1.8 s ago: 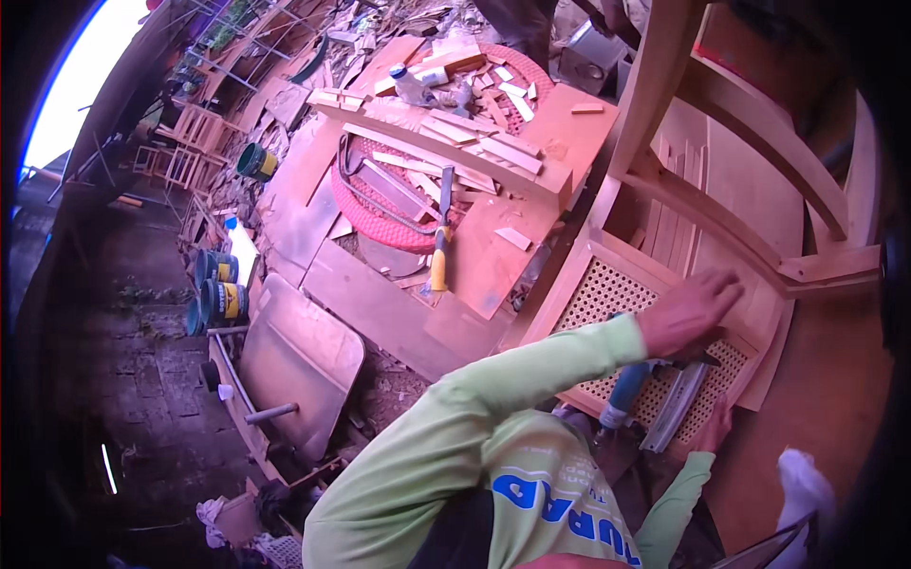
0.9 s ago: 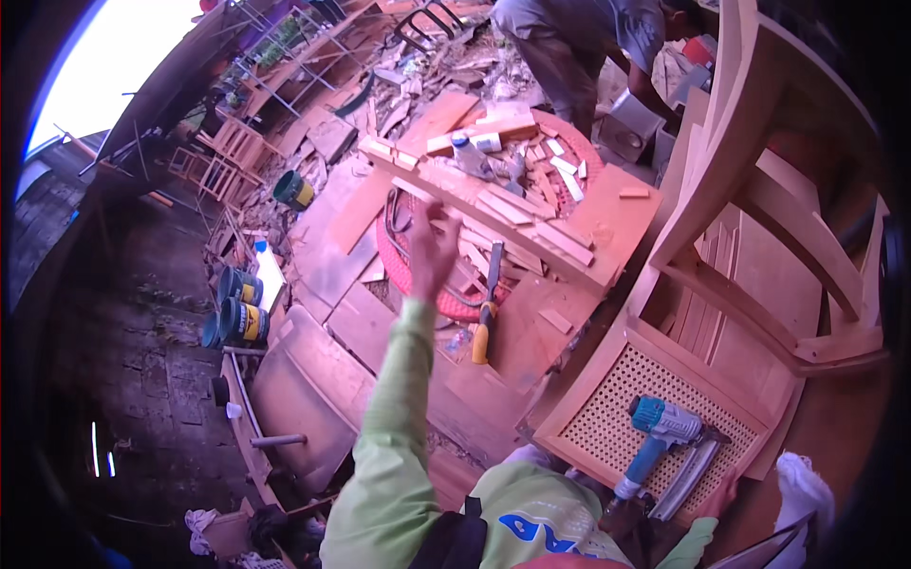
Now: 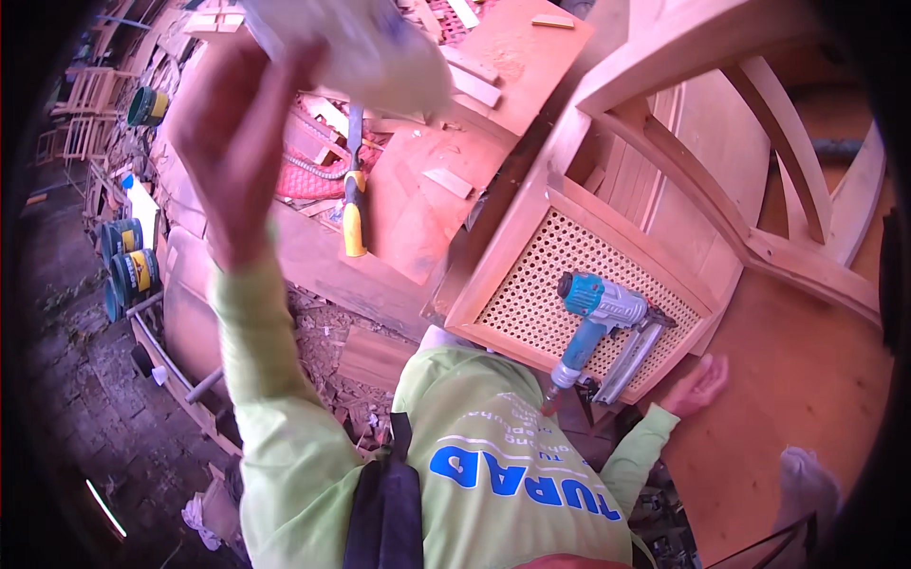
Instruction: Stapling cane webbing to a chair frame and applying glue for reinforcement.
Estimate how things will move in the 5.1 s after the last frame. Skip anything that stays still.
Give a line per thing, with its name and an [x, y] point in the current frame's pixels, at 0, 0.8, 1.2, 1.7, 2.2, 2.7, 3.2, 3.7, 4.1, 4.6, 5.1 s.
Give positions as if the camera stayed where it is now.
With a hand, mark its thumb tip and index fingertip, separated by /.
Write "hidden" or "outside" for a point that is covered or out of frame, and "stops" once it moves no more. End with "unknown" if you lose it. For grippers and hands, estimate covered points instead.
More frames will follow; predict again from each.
crumpled white glue bottle with blue cap: [356, 50] [651, 364] [653, 367] [691, 361] [693, 303] [706, 309] [699, 312] [694, 310] [691, 313] [691, 331] [695, 337]
small flat wood strip with angled tip: [447, 182] [447, 182] [447, 182] [491, 254] [495, 241] [504, 213] [506, 204] [513, 199] [515, 197] [525, 202] [527, 201]
left hand: [304, 52]/[305, 26] [473, 307]/[470, 282] [427, 197]/[444, 181] [491, 263]/[481, 237] [492, 257]/[480, 234] [507, 228]/[495, 212] [517, 215]/[501, 214] [522, 207]/[509, 208] [524, 208]/[511, 208] [527, 214]/[515, 201] [528, 214]/[515, 209]
right hand: [705, 354]/[719, 353] [603, 362]/[660, 331] [609, 374]/[667, 326] [654, 369]/[700, 332] [653, 321]/[695, 272] [667, 327]/[708, 275] [657, 332]/[702, 276] [653, 330]/[698, 276] [648, 333]/[695, 278] [652, 350]/[698, 301] [659, 354]/[701, 308]

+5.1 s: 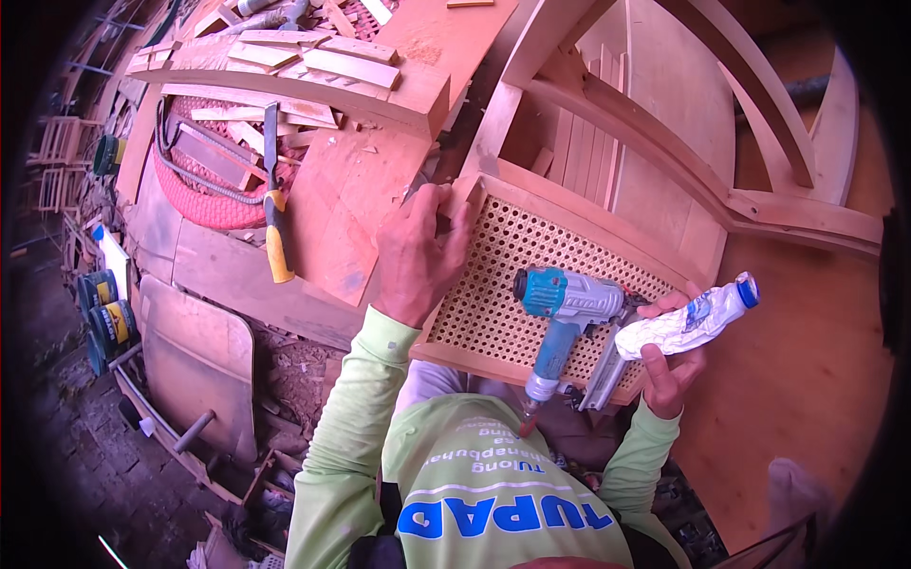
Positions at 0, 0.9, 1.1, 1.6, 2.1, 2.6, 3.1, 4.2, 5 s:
crumpled white glue bottle with blue cap: [688, 321] [696, 325] [694, 327] [691, 373] [685, 393] [684, 411] [680, 412] [674, 413] [653, 389]
small flat wood strip with angled tip: [460, 193] [455, 191] [455, 190] [474, 176] [474, 174] [466, 174] [470, 173] [572, 206] [693, 280]
left hand: [465, 209]/[449, 205] [451, 212]/[442, 193] [452, 208]/[447, 186] [467, 188]/[459, 179] [467, 184]/[454, 177] [459, 175]/[446, 171] [460, 180]/[449, 173] [558, 213]/[550, 188] [686, 267]/[694, 266]
right hand: [648, 349]/[689, 287] [662, 350]/[697, 292] [662, 351]/[696, 294] [662, 390]/[694, 342] [661, 408]/[689, 367] [664, 422]/[690, 388] [660, 424]/[687, 390] [658, 420]/[676, 390] [642, 394]/[653, 372]

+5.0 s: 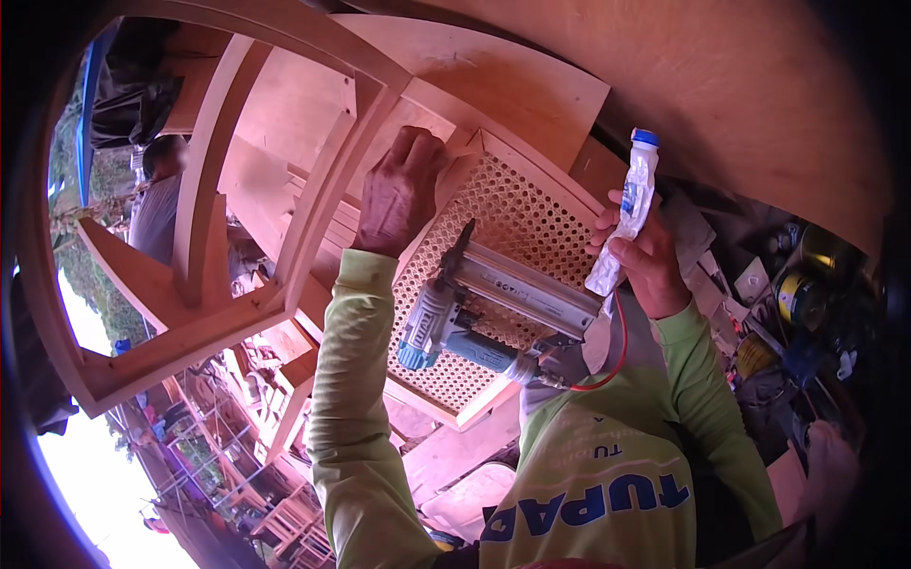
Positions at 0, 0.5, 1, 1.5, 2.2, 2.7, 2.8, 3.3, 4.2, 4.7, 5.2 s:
small flat wood strip with angled tip: [458, 151] [466, 150] [460, 149] [463, 152] [478, 150] [464, 163] [467, 160] [466, 158] [480, 176] [479, 169] [476, 168]
left hand: [442, 160]/[438, 151] [453, 156]/[449, 150] [447, 160]/[442, 157] [455, 161]/[449, 156] [468, 170]/[465, 168] [458, 169]/[452, 168] [458, 169]/[454, 165] [456, 166]/[456, 155] [487, 180]/[470, 181] [481, 173]/[470, 175] [479, 173]/[469, 175]

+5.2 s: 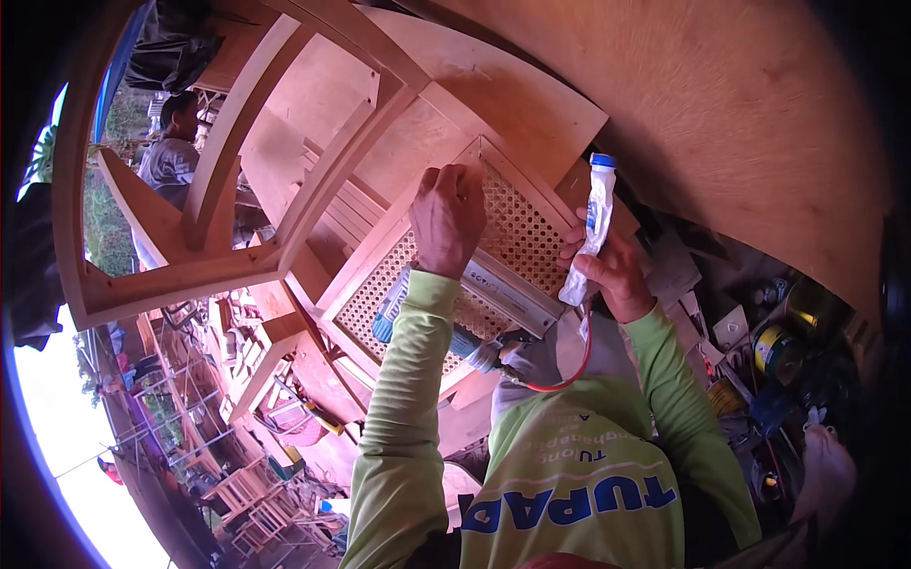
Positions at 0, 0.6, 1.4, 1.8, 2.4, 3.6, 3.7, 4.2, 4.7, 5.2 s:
crumpled white glue bottle with blue cap: [592, 228] [584, 226] [598, 187] [594, 189] [593, 190] [592, 184] [593, 184] [595, 178] [596, 178] [592, 186]
small flat wood strip with angled tip: [473, 169] [413, 201] [342, 371] [332, 362] hidden hidden hidden hidden hidden hidden
left hand: [474, 174]/[466, 174] [410, 206]/[415, 196] [350, 377]/[342, 376] [341, 369]/[333, 369] [328, 332]/[325, 332] [337, 316]/[333, 315] [340, 316]/[336, 316] [338, 318]/[337, 323] [311, 351]/[306, 350] [328, 321]/[332, 326]
right hand: [578, 259]/[579, 214] [576, 259]/[573, 213] [586, 180]/[573, 175] [582, 185]/[572, 176] [584, 189]/[568, 177] [579, 187]/[569, 172] [580, 186]/[569, 171] [582, 180]/[572, 167] [585, 180]/[576, 166] [580, 189]/[571, 173]

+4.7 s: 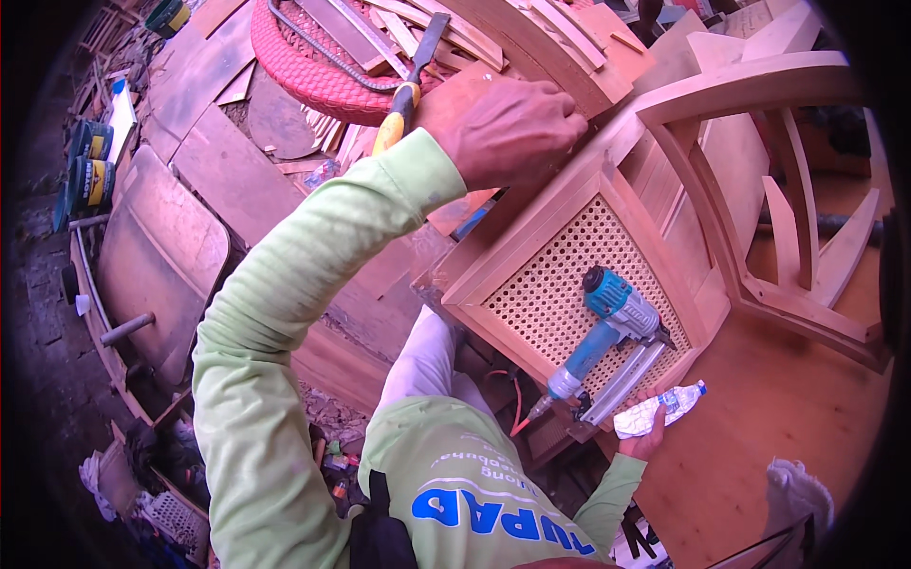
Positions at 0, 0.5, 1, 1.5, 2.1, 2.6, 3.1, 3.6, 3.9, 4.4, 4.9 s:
crumpled white glue bottle with blue cap: [659, 410] [657, 410] [656, 411] [655, 410] [642, 413] [642, 401] [641, 407] stops
small flat wood strip with angled tip: hidden hidden hidden hidden [635, 208] [700, 344] [677, 347] [670, 343] [670, 342] [693, 325] [690, 323]
left hand: [555, 142]/[554, 130] [563, 152]/[551, 153] [560, 153]/[549, 152] [555, 162]/[542, 160] [626, 199]/[617, 191] [698, 342]/[698, 329] [666, 356]/[669, 355] [664, 345]/[662, 345] [666, 345]/[662, 344] [690, 318]/[696, 319] [690, 318]/[695, 317]
right hand: [665, 409]/[658, 388] [662, 407]/[656, 387] [661, 409]/[656, 387] [660, 408]/[654, 387] [642, 414]/[645, 393] [639, 402]/[644, 380] [642, 406]/[645, 388] stops

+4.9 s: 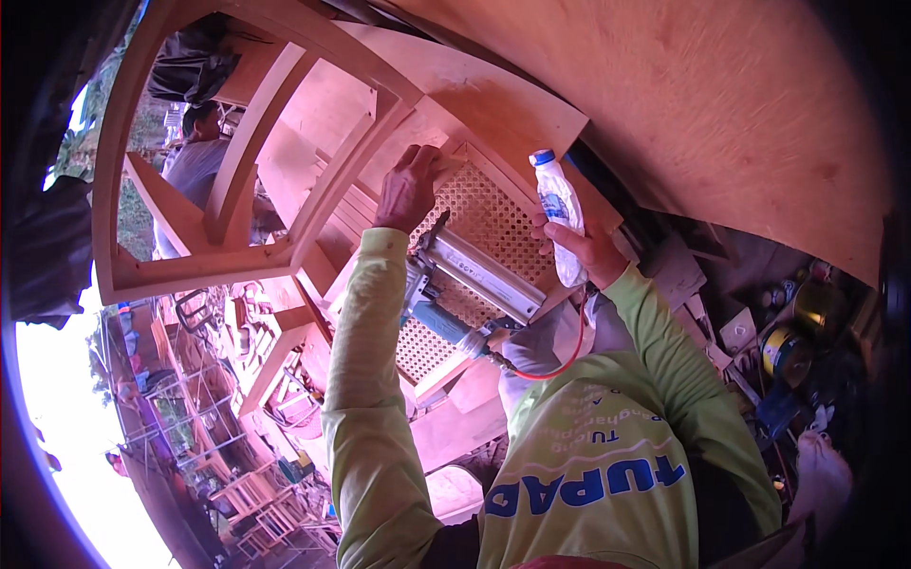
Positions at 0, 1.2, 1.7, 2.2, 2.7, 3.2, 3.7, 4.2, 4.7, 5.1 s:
left hand: [439, 165]/[437, 157] [439, 161]/[436, 159] [441, 162]/[437, 160] [438, 163]/[435, 160] [447, 164]/[444, 162] [446, 182]/[437, 181] [459, 181]/[449, 185] [430, 175]/[428, 170] [437, 165]/[437, 161] [438, 164]/[438, 158]

